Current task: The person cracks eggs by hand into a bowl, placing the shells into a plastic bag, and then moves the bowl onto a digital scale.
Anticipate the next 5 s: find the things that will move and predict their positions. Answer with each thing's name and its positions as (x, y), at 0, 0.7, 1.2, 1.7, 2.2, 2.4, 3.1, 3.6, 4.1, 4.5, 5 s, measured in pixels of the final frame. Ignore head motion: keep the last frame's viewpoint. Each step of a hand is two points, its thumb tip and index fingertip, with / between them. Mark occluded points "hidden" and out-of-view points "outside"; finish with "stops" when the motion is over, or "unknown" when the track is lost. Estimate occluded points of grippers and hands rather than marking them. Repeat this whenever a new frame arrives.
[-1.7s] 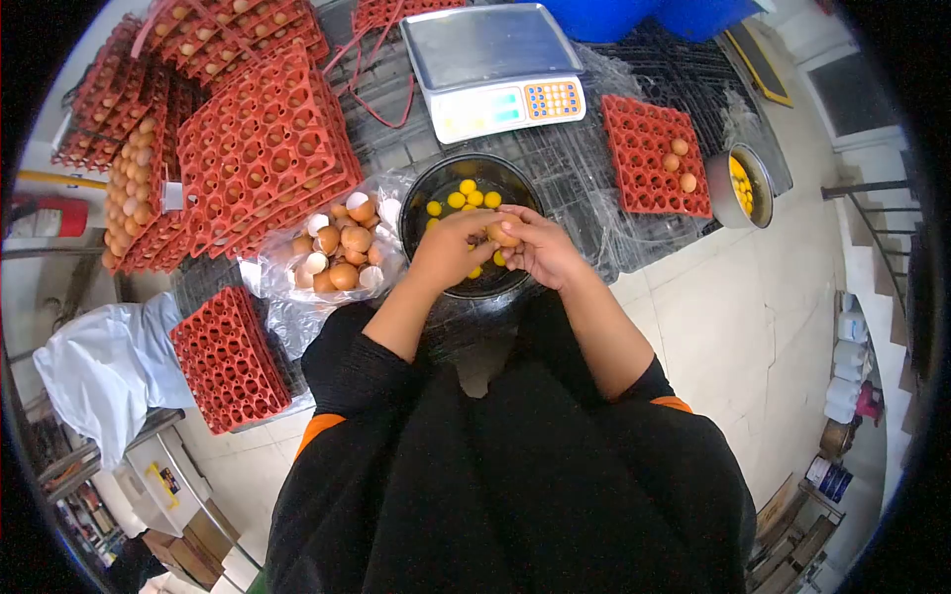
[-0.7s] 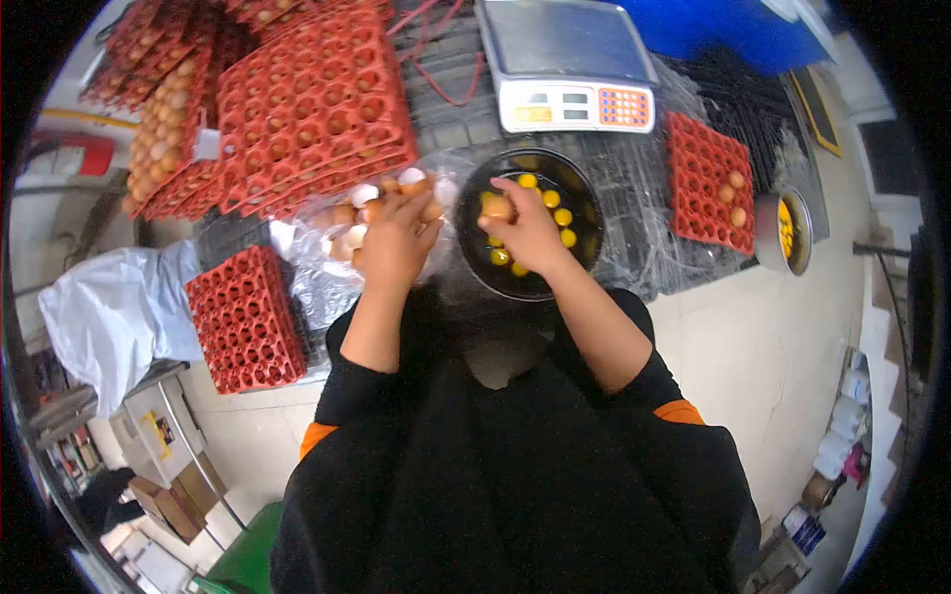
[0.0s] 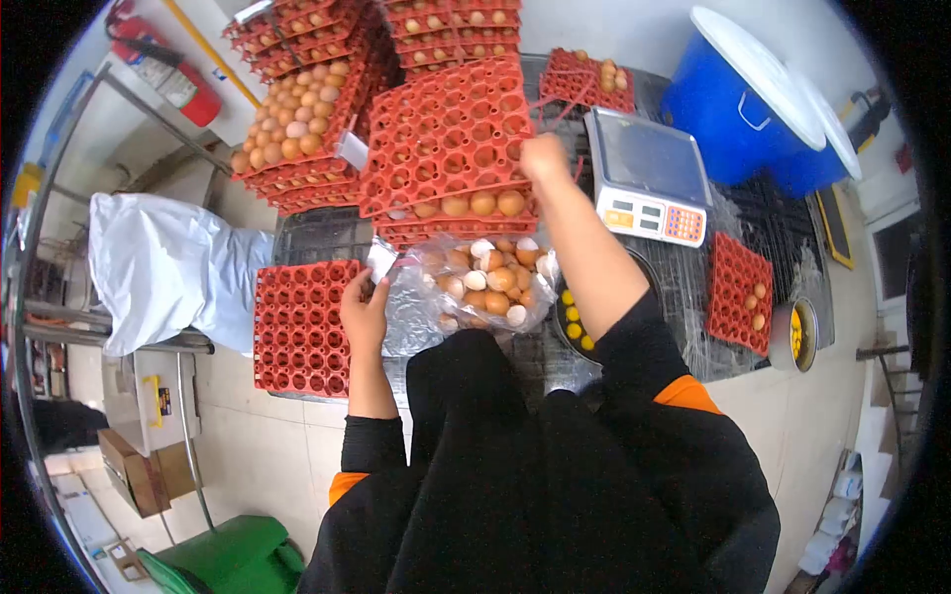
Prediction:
empty red egg tray: (446, 134) (279, 346) (285, 333) (273, 339) (292, 331) (302, 330) stops
brown egg: (511, 202) (511, 202) (511, 202) (511, 202) (511, 202) (511, 202) (510, 198) (568, 212) (656, 338) (648, 317) (621, 307)
left hand: (384, 280)/(371, 271) (280, 390)/(270, 379) (280, 378)/(283, 369) (267, 384)/(258, 375) (289, 397)/(288, 390) (294, 395)/(296, 391) (305, 411)/(299, 403) (398, 371)/(388, 360) (595, 382)/(586, 333) (637, 334)/(639, 295) (621, 315)/(629, 296)
right hand: (527, 149)/(525, 149) (365, 383)/(374, 368) (441, 332)/(445, 329) (452, 328)/(456, 325) (487, 329)/(489, 323) (494, 324)/(497, 320) (506, 231)/(500, 200) (572, 202)/(572, 198) (651, 347)/(657, 327) (655, 311)/(646, 300) (630, 297)/(616, 294)

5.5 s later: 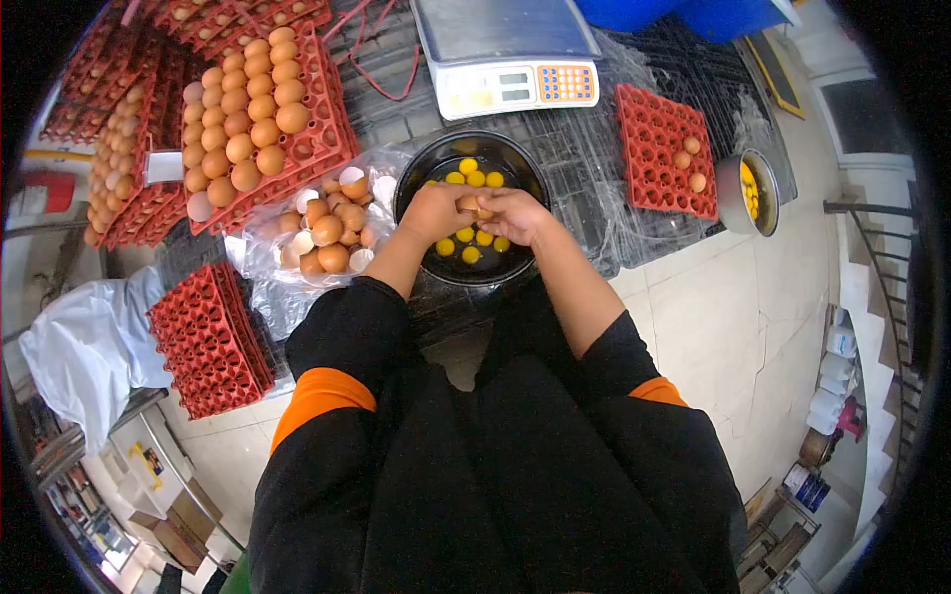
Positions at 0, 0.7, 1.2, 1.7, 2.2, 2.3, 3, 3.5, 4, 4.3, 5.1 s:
brown egg: (475, 205) (365, 199) hidden hidden hidden hidden hidden hidden hidden hidden hidden
brown egg: (293, 117) (293, 117) (283, 98) (551, 218) (536, 218) (516, 217) (484, 212) (485, 208) (481, 206) (480, 204) (317, 216)
left hand: (473, 213)/(476, 193) (291, 231)/(280, 223) (274, 280)/(257, 266) (452, 293)/(445, 250) (472, 275)/(460, 226) (491, 254)/(484, 196) (478, 224)/(486, 197) (489, 216)/(490, 193) (480, 216)/(486, 191) (474, 212)/(481, 189) (274, 252)/(261, 244)
right hand: (478, 198)/(468, 196) (360, 216)/(382, 180) (280, 137)/(273, 112) (536, 227)/(549, 196) (525, 231)/(527, 201) (512, 219)/(506, 199) (492, 198)/(477, 202) (491, 194)/(476, 197) (486, 197)/(473, 199) (480, 204)/(472, 194) (311, 237)/(323, 204)

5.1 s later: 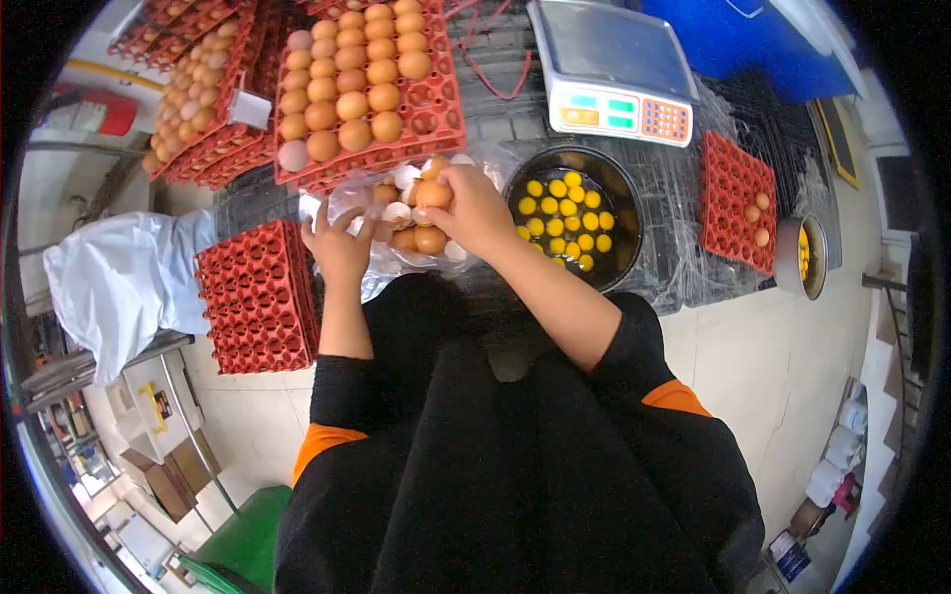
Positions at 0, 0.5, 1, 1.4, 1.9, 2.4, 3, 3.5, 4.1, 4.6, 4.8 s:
brown egg: (386, 126) (381, 125) (515, 157) (629, 252) (616, 243) (584, 228) (580, 222) (609, 207) hidden hidden hidden
brown egg: (383, 98) (383, 98) (383, 98) (383, 98) (383, 98) (383, 98) (383, 98) (383, 98) (383, 98) (437, 81) (614, 216)
left hand: (369, 221)/(355, 209) (303, 259)/(279, 235) (381, 238)/(345, 208) (533, 234)/(520, 194) (618, 262)/(636, 226) (590, 241)/(599, 212) (587, 233)/(596, 208) (533, 195)/(519, 169) (338, 263)/(328, 254) (366, 260)/(356, 247) (489, 252)/(479, 225)
right hand: (425, 213)/(445, 183) (374, 136)/(365, 112) (503, 174)/(505, 141) (628, 268)/(634, 245) (631, 239)/(614, 224) (599, 215)/(584, 215) (591, 214)/(578, 211) (590, 210)/(603, 195) (400, 113)/(402, 93) (425, 78)/(428, 73) (617, 198)/(613, 194)

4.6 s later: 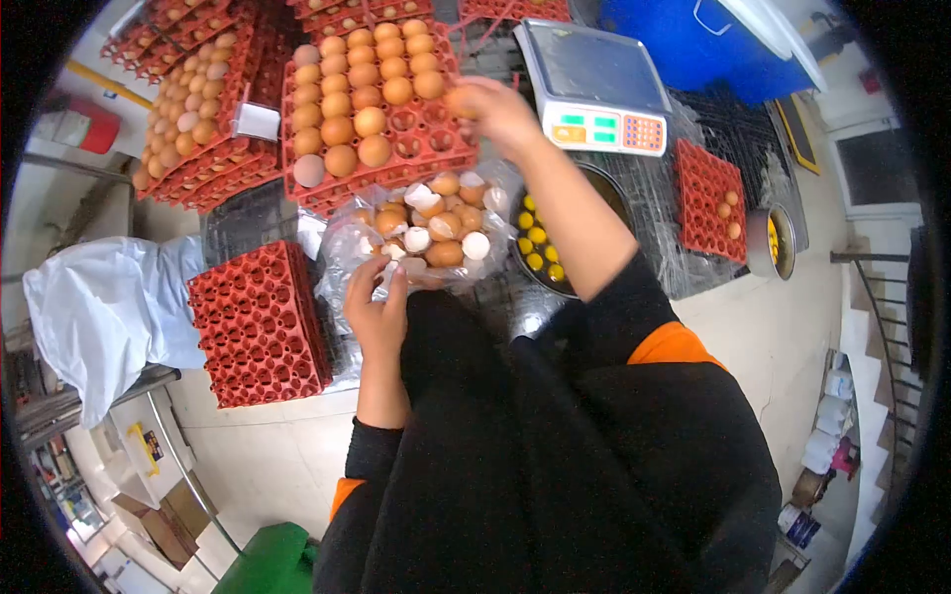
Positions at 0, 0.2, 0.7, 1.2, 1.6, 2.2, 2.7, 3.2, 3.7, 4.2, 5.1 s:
brown egg: (462, 101) (616, 221) (633, 258) (598, 238) (591, 237) (591, 230) (522, 223) hidden hidden hidden hidden
brown egg: (374, 150) (374, 150) (374, 150) (374, 150) (374, 150) (374, 150) (374, 150) (369, 151) (619, 232) (634, 237) (585, 224)
left hand: (399, 272)/(388, 259) (523, 257)/(511, 234) (585, 305)/(580, 264) (595, 249)/(608, 223) (593, 246)/(602, 222) (563, 237)/(575, 221) (434, 235)/(427, 211) (382, 251)/(376, 236) (434, 241)/(429, 230) (581, 248)/(585, 220) (593, 232)/(599, 213)
right hand: (455, 97)/(452, 93) (620, 205)/(614, 202) (628, 264)/(636, 241) (611, 225)/(595, 224) (601, 223)/(587, 223) (590, 229)/(581, 218) (516, 233)/(527, 204) (365, 173)/(358, 149) (612, 240)/(621, 210) (627, 245)/(631, 223) (593, 211)/(582, 213)

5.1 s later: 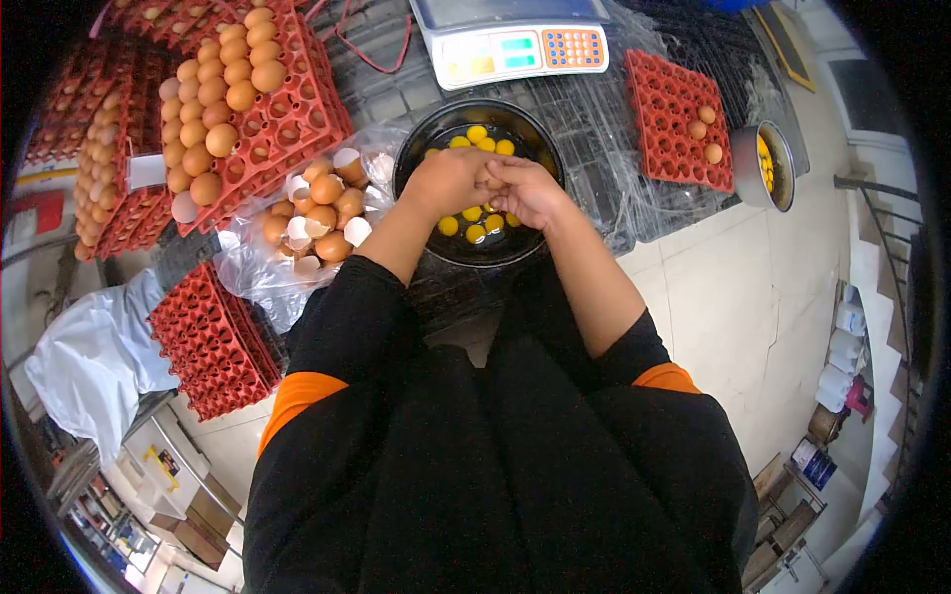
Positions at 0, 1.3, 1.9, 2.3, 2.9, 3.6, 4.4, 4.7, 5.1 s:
brown egg: (487, 177) (319, 192) hidden hidden hidden hidden hidden hidden hidden
brown egg: (205, 189) (205, 189) (202, 188) (312, 197) (544, 217) (491, 168) (489, 178) (495, 161) (313, 224)
left hand: (492, 187)/(498, 161) (266, 261)/(250, 254) (267, 274)/(254, 265) (275, 274)/(262, 265) (420, 239)/(419, 226) (493, 186)/(498, 149) (476, 195)/(486, 161) (399, 196)/(402, 160) (260, 272)/(249, 266)
right hand: (490, 160)/(477, 165) (305, 255)/(309, 215) (204, 214)/(190, 195) (296, 203)/(299, 193) (544, 230)/(544, 194) (501, 151)/(486, 154) (487, 172)/(475, 166) (482, 179)/(482, 151) (308, 250)/(304, 213)

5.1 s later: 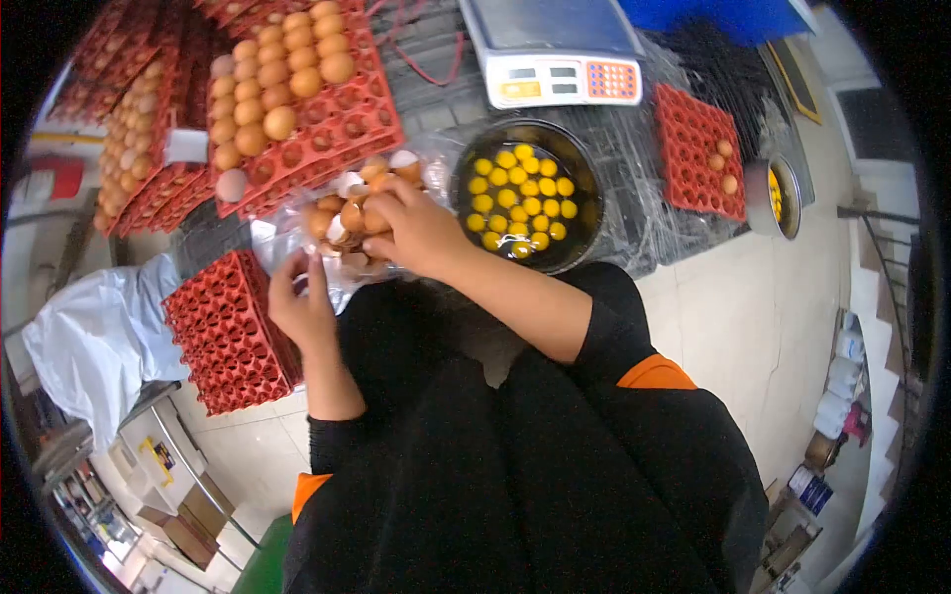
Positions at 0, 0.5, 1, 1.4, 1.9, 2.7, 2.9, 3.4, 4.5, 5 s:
light brown egg: (279, 122) (276, 124) (570, 200) (594, 240) (580, 209) (550, 210) (550, 205) (398, 237) hidden hidden
brown egg: (337, 67) (337, 67) (337, 67) (337, 67) (337, 67) (337, 67) (337, 67) (337, 67) (579, 189) (594, 214)
left hand: (315, 258)/(302, 252) (328, 268)/(318, 257) (347, 257)/(339, 248) (467, 246)/(467, 235) (575, 234)/(584, 192) (536, 220)/(549, 195) (514, 216)/(528, 197) (346, 243)/(328, 221) (342, 260)/(330, 250) (538, 243)/(544, 211)
right hand: (372, 241)/(372, 203) (272, 148)/(261, 124) (556, 212)/(570, 178) (587, 252)/(590, 225) (598, 199)/(577, 190) (560, 203)/(544, 193) (547, 210)/(545, 186) (395, 258)/(400, 217) (567, 203)/(576, 172) (583, 226)/(589, 194)

